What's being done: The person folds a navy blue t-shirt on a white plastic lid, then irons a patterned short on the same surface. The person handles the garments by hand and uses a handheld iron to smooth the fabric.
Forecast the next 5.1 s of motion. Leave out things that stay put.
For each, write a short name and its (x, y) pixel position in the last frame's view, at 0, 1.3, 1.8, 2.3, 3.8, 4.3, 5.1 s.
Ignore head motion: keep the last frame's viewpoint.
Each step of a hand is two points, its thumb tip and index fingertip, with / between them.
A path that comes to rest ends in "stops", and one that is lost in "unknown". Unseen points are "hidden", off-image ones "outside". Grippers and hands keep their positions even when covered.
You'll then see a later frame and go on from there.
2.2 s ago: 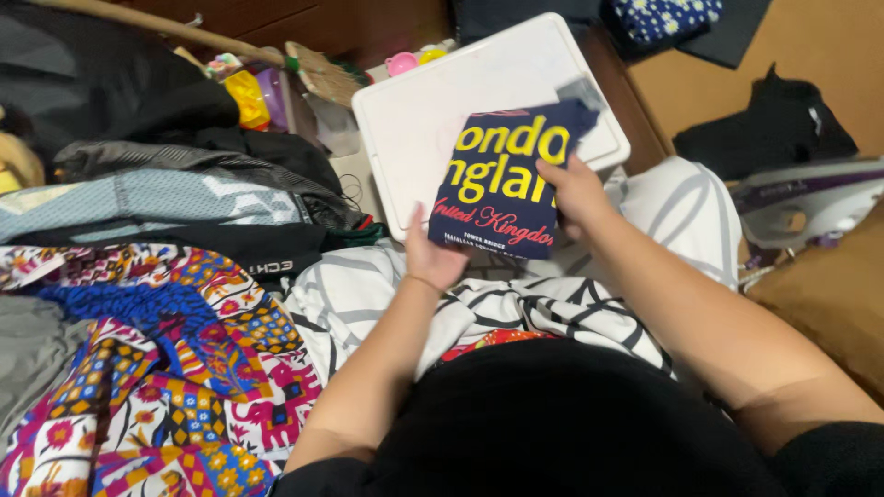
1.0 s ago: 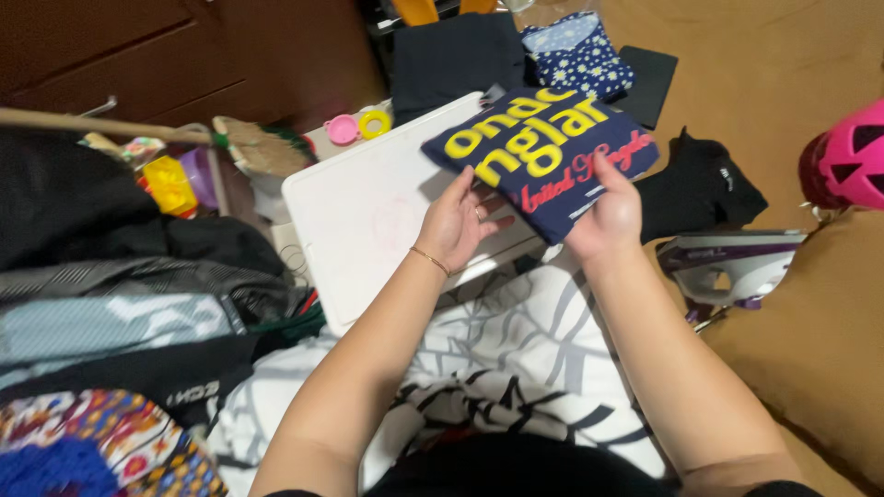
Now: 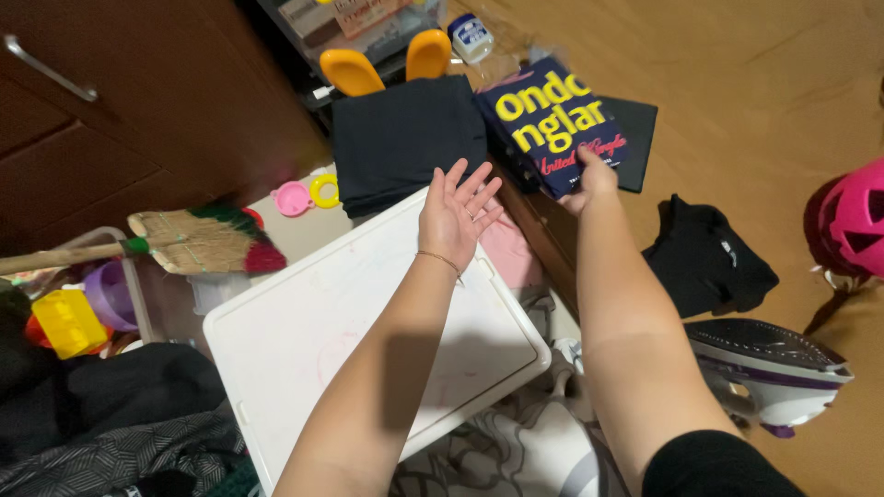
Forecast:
navy t-shirt with yellow lettering: (555, 124) (574, 117) stops
left hand: (435, 170)/(465, 159) (169, 399)/(231, 350) outside outside outside outside outside
right hand: (582, 147)/(575, 144) (508, 157)/(497, 156) outside outside outside outside outside

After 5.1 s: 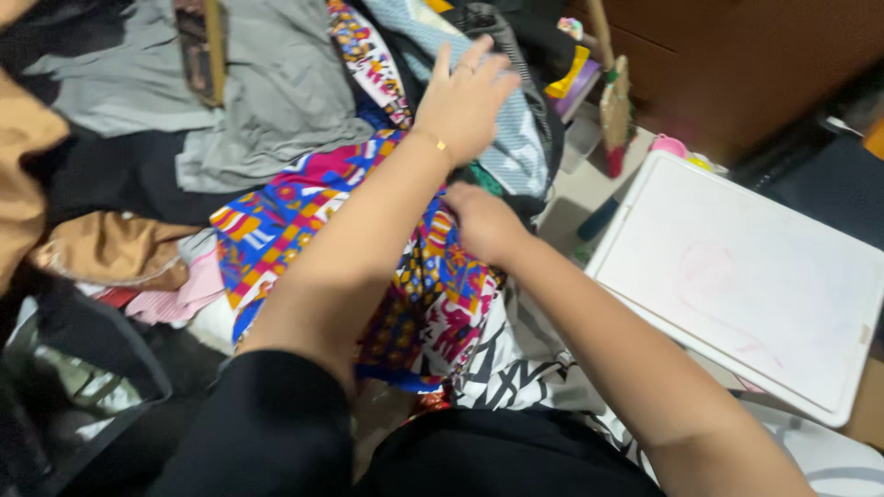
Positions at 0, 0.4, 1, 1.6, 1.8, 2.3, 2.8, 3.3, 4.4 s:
gray geometric patterned shorts: (514, 62) (514, 62) (507, 46) (576, 43) (709, 32) outside outside outside outside
multicolored floral and elephant print garment: (394, 262) (328, 212) stops
light blue mesh jersey: (490, 117) (454, 98) (450, 80) (457, 122) (458, 108) (475, 112) stops
left hand: (489, 112)/(511, 82) (454, 119)/(453, 123) (457, 177)/(480, 129) (465, 188)/(463, 154) (468, 189)/(465, 154) (676, 230)/(693, 182) (881, 287)/(869, 193) (765, 279)/(800, 179) (843, 223)/(832, 114)
right hand: (457, 219)/(445, 203) (524, 204)/(521, 186) (518, 95)/(542, 70) outside outside outside outside outside outside

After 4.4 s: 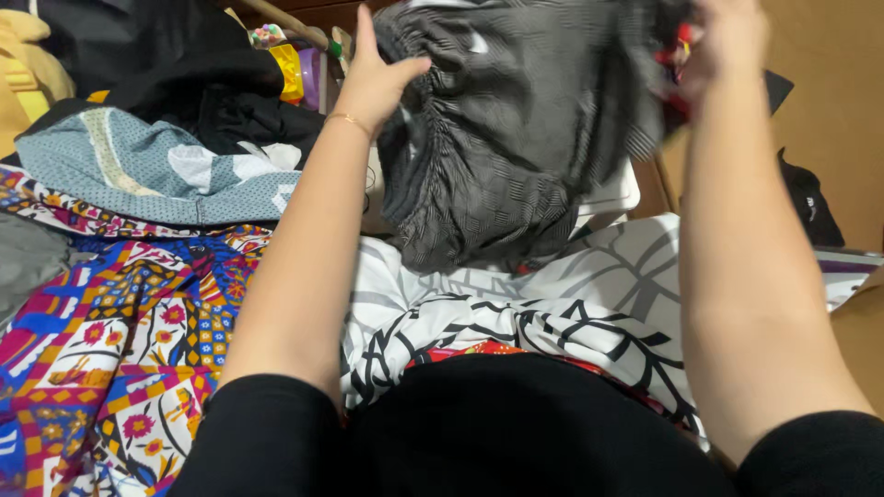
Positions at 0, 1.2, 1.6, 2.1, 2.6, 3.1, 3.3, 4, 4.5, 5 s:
gray geometric patterned shorts: (518, 124) (489, 154) (494, 141) (501, 135) (507, 148) (493, 147) (489, 151) (498, 145) (498, 139) (493, 144)
left hand: (424, 65)/(360, 3) (419, 227)/(396, 226) (439, 196)/(439, 176) (420, 200)/(422, 193) (453, 163)/(454, 156) (425, 141)/(416, 117) (409, 116)/(400, 91) (392, 81)/(387, 78) (429, 127)/(429, 105) (394, 155)/(373, 128)
right hand: outside (582, 196)/(583, 191) (610, 110)/(634, 78) (638, 111)/(643, 90) (575, 135)/(574, 111) (581, 103)/(597, 86) (582, 73)/(589, 41) (630, 47)/(637, 42) (568, 78)/(570, 66) (583, 147)/(594, 118)

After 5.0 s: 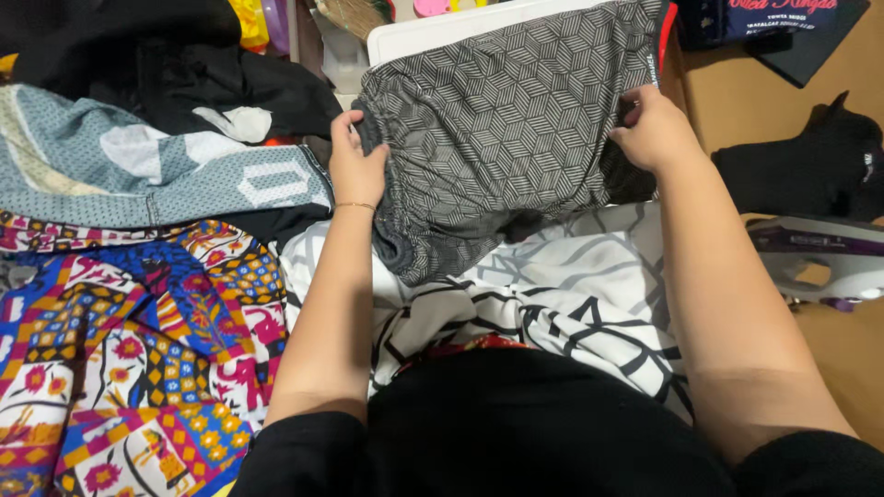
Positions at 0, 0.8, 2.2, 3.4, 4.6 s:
gray geometric patterned shorts: (504, 131) (503, 131) (505, 150) (505, 150) (507, 161)
purple and white iron: (818, 257) (818, 257) (837, 250) (616, 118) (541, 132)
left hand: (387, 151)/(361, 119) (460, 181)/(433, 139) (786, 297)/(829, 226) (450, 178)/(428, 136) (409, 182)/(386, 130)
right hand: (613, 136)/(629, 99) (577, 155)/(616, 100) (800, 278)/(836, 273) (658, 124)/(669, 96) (523, 141)/(534, 92)

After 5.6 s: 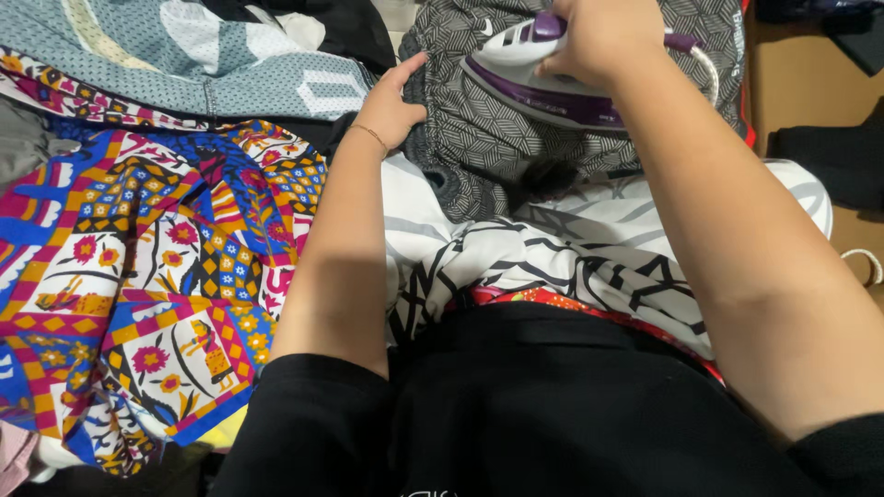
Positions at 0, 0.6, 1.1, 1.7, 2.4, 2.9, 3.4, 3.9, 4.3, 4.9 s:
gray geometric patterned shorts: (552, 117) (551, 100) (551, 105) (556, 102) (554, 101) (555, 102) (548, 105) (552, 107) (545, 99) (542, 102)
purple and white iron: (555, 76) (556, 71) (566, 100) (622, 90) (553, 70) (545, 67) (542, 51) (527, 52) (544, 58) (572, 67)
left hand: (421, 114)/(424, 55) (417, 117)/(412, 55) (418, 118)/(414, 60) (415, 118)/(411, 62) (420, 100)/(418, 51) (421, 98)/(407, 36) (421, 99)/(404, 34) (420, 103)/(402, 41) (418, 103)/(398, 40) (416, 104)/(394, 41)
right hand: (538, 76)/(553, 19) (534, 71)/(560, 20) (555, 119)/(555, 64) (608, 102)/(622, 36) (535, 73)/(555, 26) (527, 68)/(547, 18) (517, 40)/outside (503, 52)/(526, 2) (524, 46)/(560, 5) (558, 46)/(597, 7)

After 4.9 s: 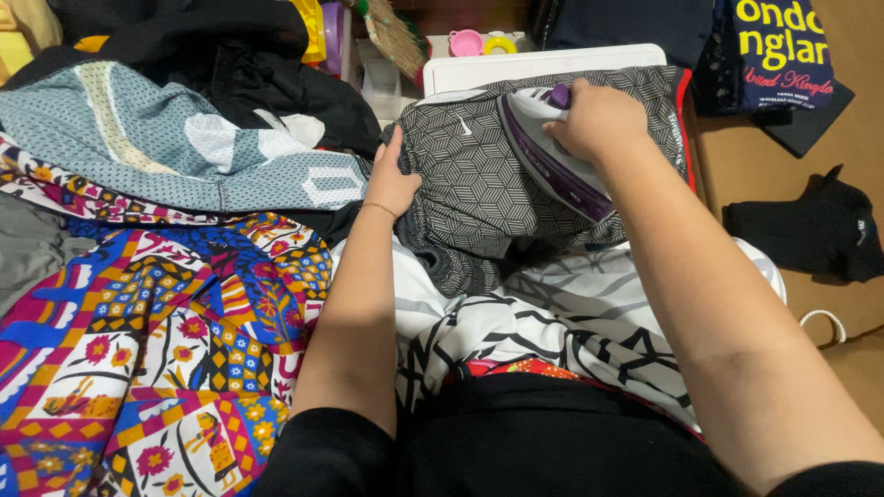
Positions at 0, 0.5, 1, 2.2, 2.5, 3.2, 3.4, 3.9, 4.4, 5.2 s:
gray geometric patterned shorts: (532, 173) (526, 165) (533, 155) (529, 157) (533, 156) stops
purple and white iron: (559, 149) (595, 144) (568, 125) (594, 135) (609, 134) (608, 129) (615, 125) (664, 102) (616, 130) (604, 138)
left hand: (416, 179)/(395, 125) (415, 168)/(397, 122) (500, 149)/(485, 110) (502, 156)/(479, 113) (512, 160)/(492, 109) (528, 160)/(512, 117) (529, 165)/(513, 118) (515, 162)/(513, 159) (507, 171)/(505, 168) (504, 169)/(500, 167)
right hand: (546, 132)/(577, 100) (582, 128)/(621, 98) (550, 107)/(585, 82) (582, 118)/(616, 91) (603, 116)/(644, 90) (598, 111)/(637, 87) (607, 103)/(651, 81) (659, 74)/(698, 54) (613, 105)/(657, 73) (594, 113)/(637, 92)

